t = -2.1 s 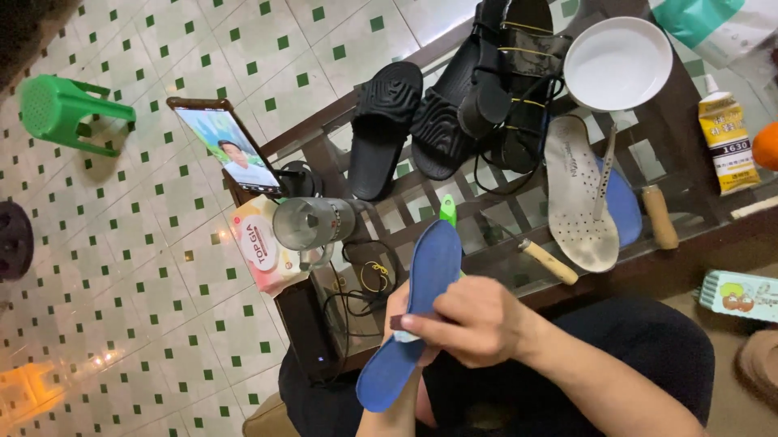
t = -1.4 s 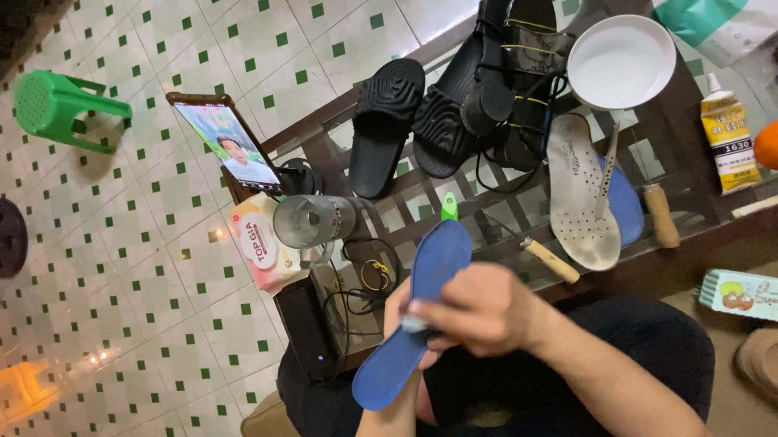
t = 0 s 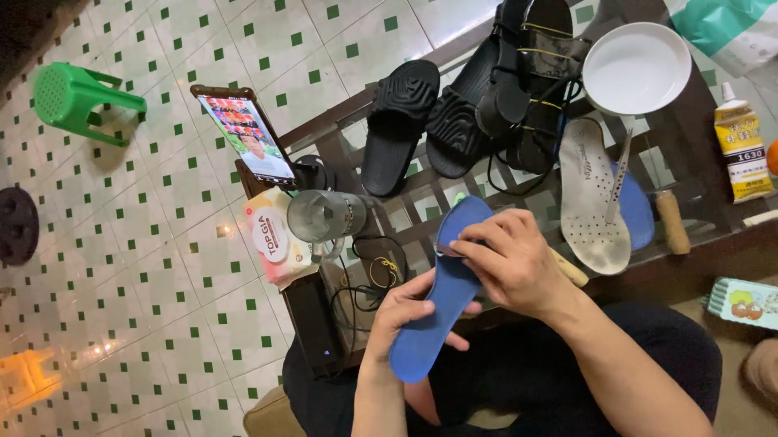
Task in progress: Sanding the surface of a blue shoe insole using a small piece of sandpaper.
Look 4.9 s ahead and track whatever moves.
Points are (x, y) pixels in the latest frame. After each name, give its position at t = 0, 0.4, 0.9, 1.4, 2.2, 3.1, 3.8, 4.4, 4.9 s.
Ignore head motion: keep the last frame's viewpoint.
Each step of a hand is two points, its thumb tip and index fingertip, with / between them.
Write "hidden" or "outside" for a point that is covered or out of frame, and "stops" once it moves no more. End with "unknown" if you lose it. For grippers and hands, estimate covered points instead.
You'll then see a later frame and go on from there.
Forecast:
blue shoe insole: (445, 291) (450, 300) (454, 304) stops
small piece of brown sandpaper: (449, 249) (462, 261) (460, 282) (463, 284) hidden (467, 273) (466, 267) hidden hidden
left hand: (434, 306)/(458, 265) (430, 307)/(467, 277) (430, 308)/(472, 284) (432, 310)/(475, 281) (432, 309)/(474, 280) (434, 312)/(475, 278) (433, 308)/(471, 276) (434, 311)/(471, 277) (433, 314)/(471, 282)
right hand: (466, 254)/(455, 242) (464, 258)/(467, 259) (465, 265)/(464, 274) (459, 278)/(463, 277) (459, 283)/(460, 281) (469, 276)/(462, 276) (475, 249)/(469, 258) (456, 285)/(455, 289) (448, 299)/(447, 303)

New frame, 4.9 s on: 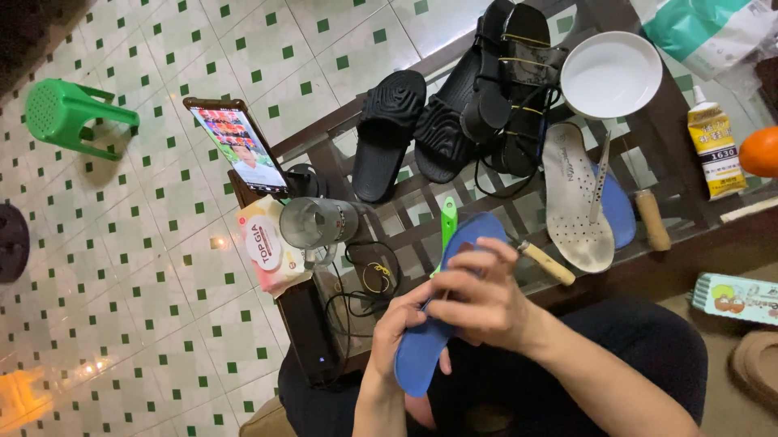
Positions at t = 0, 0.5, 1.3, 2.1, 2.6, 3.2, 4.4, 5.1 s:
blue shoe insole: (445, 307) (444, 308) (445, 314) (435, 316) (437, 314) (440, 324) (450, 345) (452, 346)
small piece of brown sandpaper: hidden hidden (500, 214) (499, 217) (497, 227) (437, 313) hidden hidden
left hand: (426, 315)/(463, 283) (426, 314)/(464, 282) (412, 326)/(457, 289) (403, 328)/(441, 287) (407, 328)/(446, 284) (421, 328)/(454, 287) (427, 356)/(462, 288) (425, 360)/(457, 281)
right hand: (439, 299)/(438, 303) (440, 289)/(442, 292) (515, 214)/(508, 210) (498, 220)/(497, 188) (516, 243)/(485, 215) (455, 294)/(441, 295) (449, 294)/(462, 288) (456, 286)/(463, 283)

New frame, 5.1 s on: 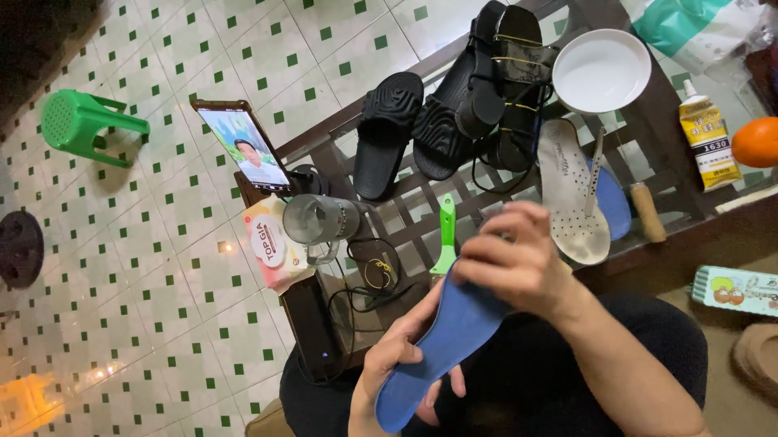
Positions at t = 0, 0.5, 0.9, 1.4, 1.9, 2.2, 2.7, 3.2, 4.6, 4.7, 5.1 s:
blue shoe insole: (447, 335) (440, 336) (439, 335) (443, 329) (446, 331) (444, 332) (441, 330) (447, 332) (446, 354) (447, 357) (455, 359)
left hand: (419, 347)/(453, 273) (422, 342)/(449, 274) (421, 343)/(448, 276) (423, 345)/(449, 272) (425, 343)/(456, 272) (424, 346)/(452, 271) (422, 350)/(457, 277) (427, 348)/(453, 274) (433, 374)/(452, 292) (436, 377)/(450, 297) (444, 390)/(453, 301)
right hand: (450, 276)/(457, 272) (441, 311)/(445, 306) (438, 309)/(444, 305) (440, 329)/(443, 317) (441, 283)/(453, 286) (443, 282)/(451, 280) (444, 347)/(440, 319) (444, 279)/(447, 287) (453, 316)/(448, 324) (448, 340)/(448, 348) (479, 278)/(458, 299)

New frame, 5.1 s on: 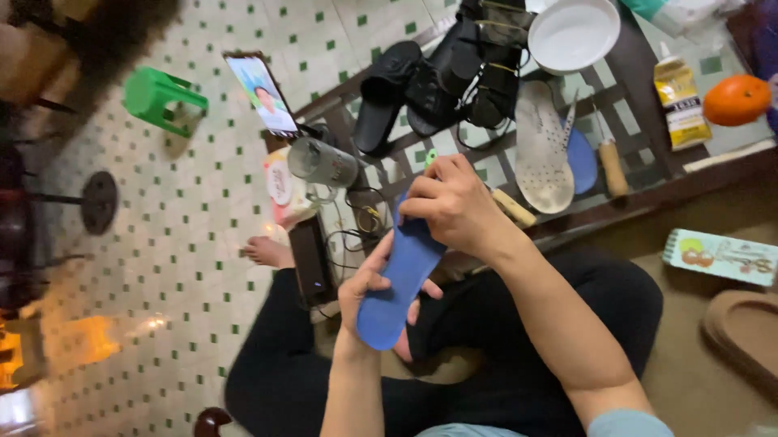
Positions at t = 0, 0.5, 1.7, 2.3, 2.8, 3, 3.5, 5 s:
blue shoe insole: (404, 269) (403, 241) (400, 196) (407, 200) (410, 204) (397, 215) (380, 190) (394, 204)
small piece of brown sandpaper: hidden hidden (386, 170) (405, 167) hidden hidden hidden (404, 162)
left hand: (388, 287)/(412, 227) (385, 256)/(408, 204) (395, 220)/(411, 184) (402, 220)/(413, 178) (398, 225)/(417, 184) (384, 218)/(423, 194) (391, 188)/(402, 186) (395, 201)/(395, 184)
right hand: (419, 192)/(406, 213) (379, 191)/(374, 201) (372, 192)/(375, 179) (389, 177)/(388, 169) (407, 160)/(407, 156) (419, 189)/(417, 187) (409, 189)/(419, 198) (395, 180)/(394, 171)

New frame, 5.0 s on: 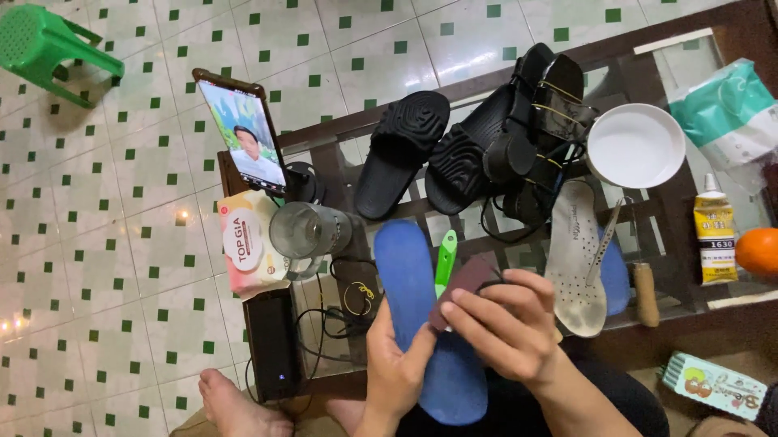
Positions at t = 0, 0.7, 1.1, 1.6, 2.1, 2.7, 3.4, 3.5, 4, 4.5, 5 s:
blue shoe insole: (427, 323) (430, 337) (433, 343) (424, 339) (420, 340) (430, 344) (427, 340) (431, 342) (430, 342) (442, 347) (431, 345)
small piece of brown sandpaper: (463, 290) (471, 288) (482, 263) (461, 314) (475, 285) (482, 279) (471, 300) (473, 285) (484, 276) (478, 267) (477, 271)
left hand: (430, 321)/(426, 291) (437, 335)/(434, 300) (439, 347)/(439, 313) (432, 341)/(430, 303) (426, 339)/(425, 301) (435, 343)/(437, 311) (435, 341)/(434, 311) (436, 349)/(437, 318) (437, 347)/(437, 312) (446, 357)/(451, 303) (434, 352)/(440, 307)
right hand: (449, 313)/(449, 300) (460, 305)/(458, 297) (463, 285)/(469, 279) (454, 326)/(453, 318) (458, 311)/(456, 302) (476, 296)/(466, 292) (465, 315)/(462, 311) (465, 304)/(462, 299) (475, 287)/(473, 282) (482, 275)/(463, 272) (461, 284)/(460, 283)

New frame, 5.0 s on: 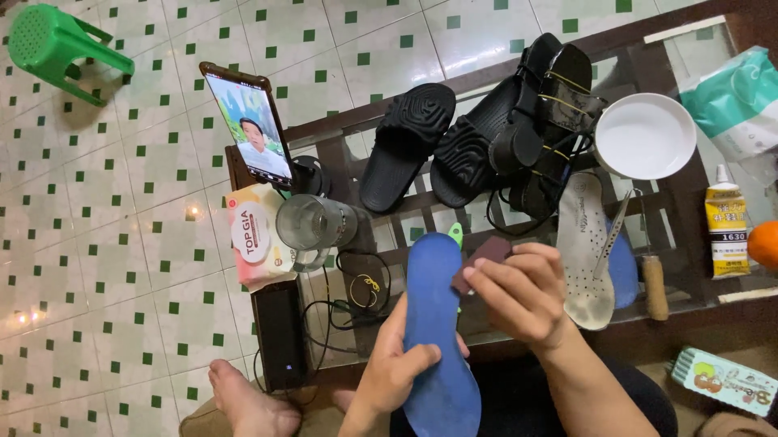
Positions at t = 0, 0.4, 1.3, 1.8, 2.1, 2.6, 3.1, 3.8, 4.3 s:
blue shoe insole: (435, 337) (430, 333) (431, 337) (420, 333) (431, 338) (429, 325) (425, 325) (427, 329) (428, 333)
small piece of brown sandpaper: (481, 263) (478, 270) (470, 271) (461, 291) (476, 257) (487, 324) (466, 310) (463, 309) (471, 281)
left hand: (438, 344)/(445, 300) (430, 335)/(433, 295) (432, 343)/(435, 302) (426, 337)/(426, 294) (432, 343)/(440, 296) (432, 301)/(443, 283) (426, 308)/(440, 278) (429, 317)/(442, 287) (429, 324)/(442, 290)
right hand: (465, 276)/(464, 275) (460, 294)/(460, 286) (457, 294)/(455, 288) (458, 309)/(451, 297) (473, 258)/(474, 254) (485, 349)/(473, 335) (454, 324)/(455, 315) (454, 323)/(453, 311) (465, 295)/(462, 287)

